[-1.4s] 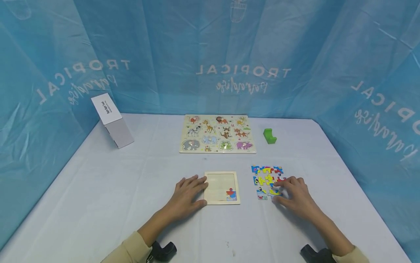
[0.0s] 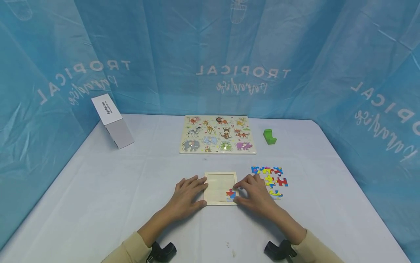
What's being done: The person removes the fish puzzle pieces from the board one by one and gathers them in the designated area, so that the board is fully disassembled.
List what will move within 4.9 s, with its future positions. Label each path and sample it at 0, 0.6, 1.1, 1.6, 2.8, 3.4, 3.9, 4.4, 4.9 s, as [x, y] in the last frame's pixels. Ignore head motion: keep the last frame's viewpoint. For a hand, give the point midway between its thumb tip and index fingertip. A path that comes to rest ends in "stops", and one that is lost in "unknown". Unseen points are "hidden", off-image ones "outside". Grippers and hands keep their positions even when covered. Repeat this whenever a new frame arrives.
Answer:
red and blue corner puzzle piece: [231, 194] [228, 193] [229, 193] [228, 193] [243, 188] [269, 189] [283, 193] [287, 194] hidden
right hand: [229, 194] [226, 191] [225, 193] [225, 193] [240, 189] [266, 191] [281, 195] [286, 196] unknown

